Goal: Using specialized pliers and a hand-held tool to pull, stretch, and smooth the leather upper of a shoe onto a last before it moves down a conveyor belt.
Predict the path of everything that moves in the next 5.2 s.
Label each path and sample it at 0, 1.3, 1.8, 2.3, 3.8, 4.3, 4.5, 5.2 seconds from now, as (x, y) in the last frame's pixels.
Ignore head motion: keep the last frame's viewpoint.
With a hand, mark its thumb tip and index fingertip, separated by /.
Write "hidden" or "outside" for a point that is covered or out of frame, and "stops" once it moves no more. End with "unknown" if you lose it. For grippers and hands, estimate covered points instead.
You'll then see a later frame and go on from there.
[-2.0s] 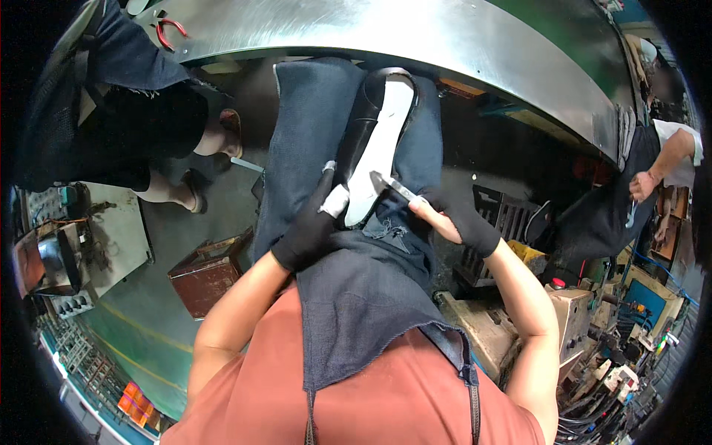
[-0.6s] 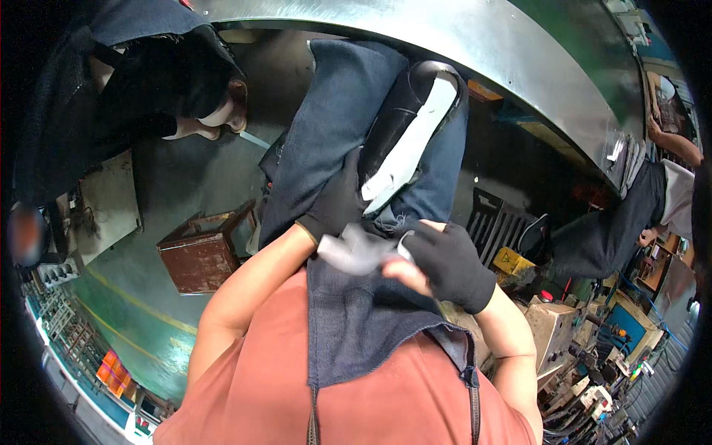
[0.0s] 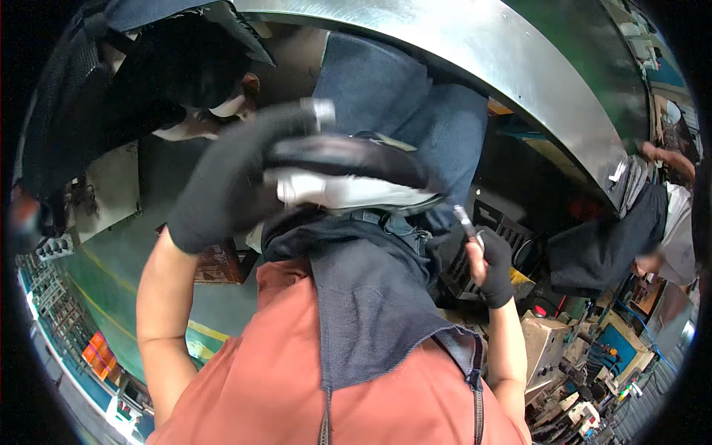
metal lasting pliers: (466, 224) (429, 183) (360, 234) (446, 162) (389, 228) (408, 201) (448, 175) (450, 158)
black leather shoe on last: (350, 176) (420, 130) (408, 139) (431, 147) (428, 143) (427, 143) (428, 146) (433, 139)
left hand: (326, 187)/(332, 115) (398, 151)/(380, 112) (371, 139)/(371, 136) (415, 177)/(397, 111) (401, 123)/(409, 113) (397, 120)/(403, 128) (405, 117)/(404, 131) (425, 176)/(409, 109)
right hand: (464, 241)/(469, 246) (444, 202)/(456, 204) (378, 253)/(398, 237) (455, 185)/(458, 199) (414, 237)/(434, 223) (428, 212)/(441, 211) (457, 201)/(460, 212) (459, 180)/(466, 194)

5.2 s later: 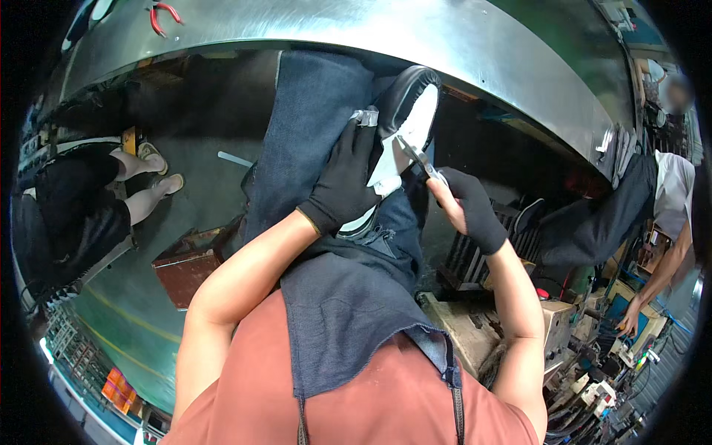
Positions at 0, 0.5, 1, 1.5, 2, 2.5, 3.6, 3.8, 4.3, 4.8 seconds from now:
metal lasting pliers: (419, 159) (418, 152) (430, 160) (386, 208) (426, 160) (416, 155) (412, 169) (377, 211) (435, 193) (412, 167)
black leather shoe on last: (398, 142) (402, 143) (401, 144) (410, 147) (414, 153) (408, 148) (416, 159) (415, 164) (408, 162) outside
left hand: (395, 181)/(369, 116) (391, 173)/(367, 108) (388, 137)/(362, 103) (390, 193)/(366, 112) (392, 188)/(371, 107) (394, 166)/(384, 117) (398, 191)/(374, 120) (391, 201)/(365, 122) (388, 178)/(372, 133) outside
right hand: (431, 181)/(441, 194) (425, 166)/(433, 167) (444, 182)/(452, 183) (397, 227)/(422, 211) (441, 181)/(447, 197) (424, 170)/(435, 174) (416, 201)/(438, 196) (406, 221)/(429, 208) (437, 207)/(402, 229) (421, 170)/(394, 189)

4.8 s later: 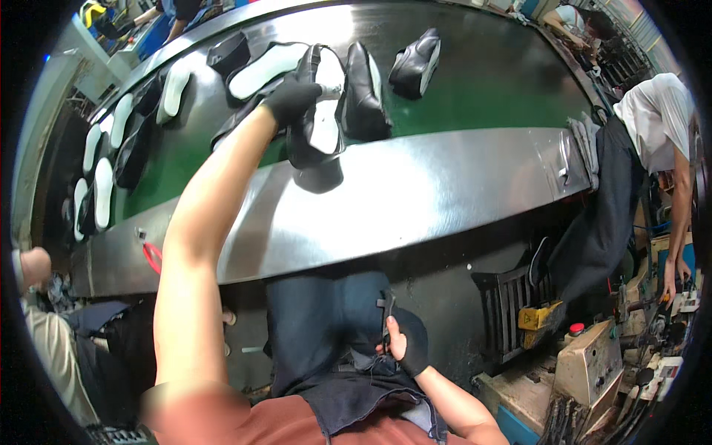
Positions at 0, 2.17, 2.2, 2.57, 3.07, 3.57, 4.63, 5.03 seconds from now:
metal lasting pliers: (386, 316) (342, 340) (334, 345) (352, 342) (353, 345) (345, 350) hidden hidden
black leather shoe on last: (317, 106) (258, 239) (258, 239) (258, 239) hidden hidden hidden hidden
black leather shoe on last: (415, 65) (292, 377) (291, 376) (290, 377) (290, 385) (296, 381) (351, 410) (351, 409)
left hand: (338, 94)/(329, 84) (246, 306)/(305, 304) (246, 304)/(305, 304) (254, 309)/(304, 309) (268, 325)/(310, 315) (284, 318)/(317, 313) (291, 377)/(329, 376) (289, 392)/(334, 374)
right hand: (393, 317)/(380, 337) (355, 348)/(336, 358) (354, 348)/(329, 359) (354, 354)/(348, 362) (358, 361)/(376, 372) (349, 368)/(361, 375) (374, 432)/(361, 413) (384, 426)/(372, 409)

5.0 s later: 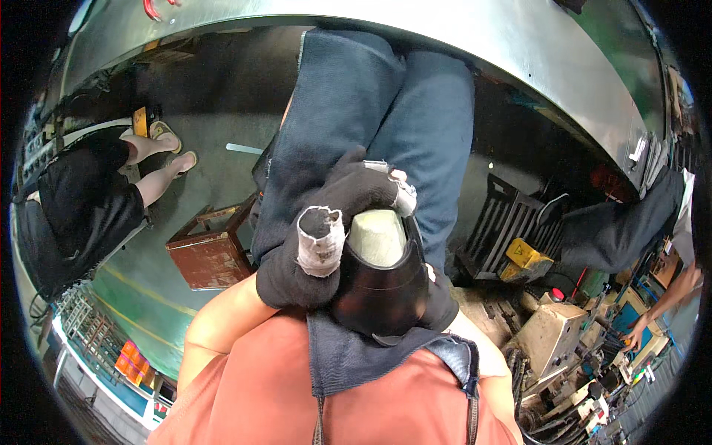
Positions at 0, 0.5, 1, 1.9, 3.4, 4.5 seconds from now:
metal lasting pliers: hidden (445, 128) (435, 146) (415, 228) (408, 209) (415, 234)
black leather shoe on last: (380, 273) (399, 145) (409, 150) (409, 134) (422, 145) (422, 160)
left hand: (340, 216)/(403, 204) (389, 127)/(380, 91) (369, 176)/(362, 133) (410, 146)/(377, 99) (395, 178)/(381, 149) (392, 233)/(358, 173)
right hand: (384, 304)/(380, 276) (453, 126)/(432, 165) (447, 166)/(471, 174) (455, 275)/(490, 243) (419, 235)/(432, 229) (431, 256)/(441, 246)

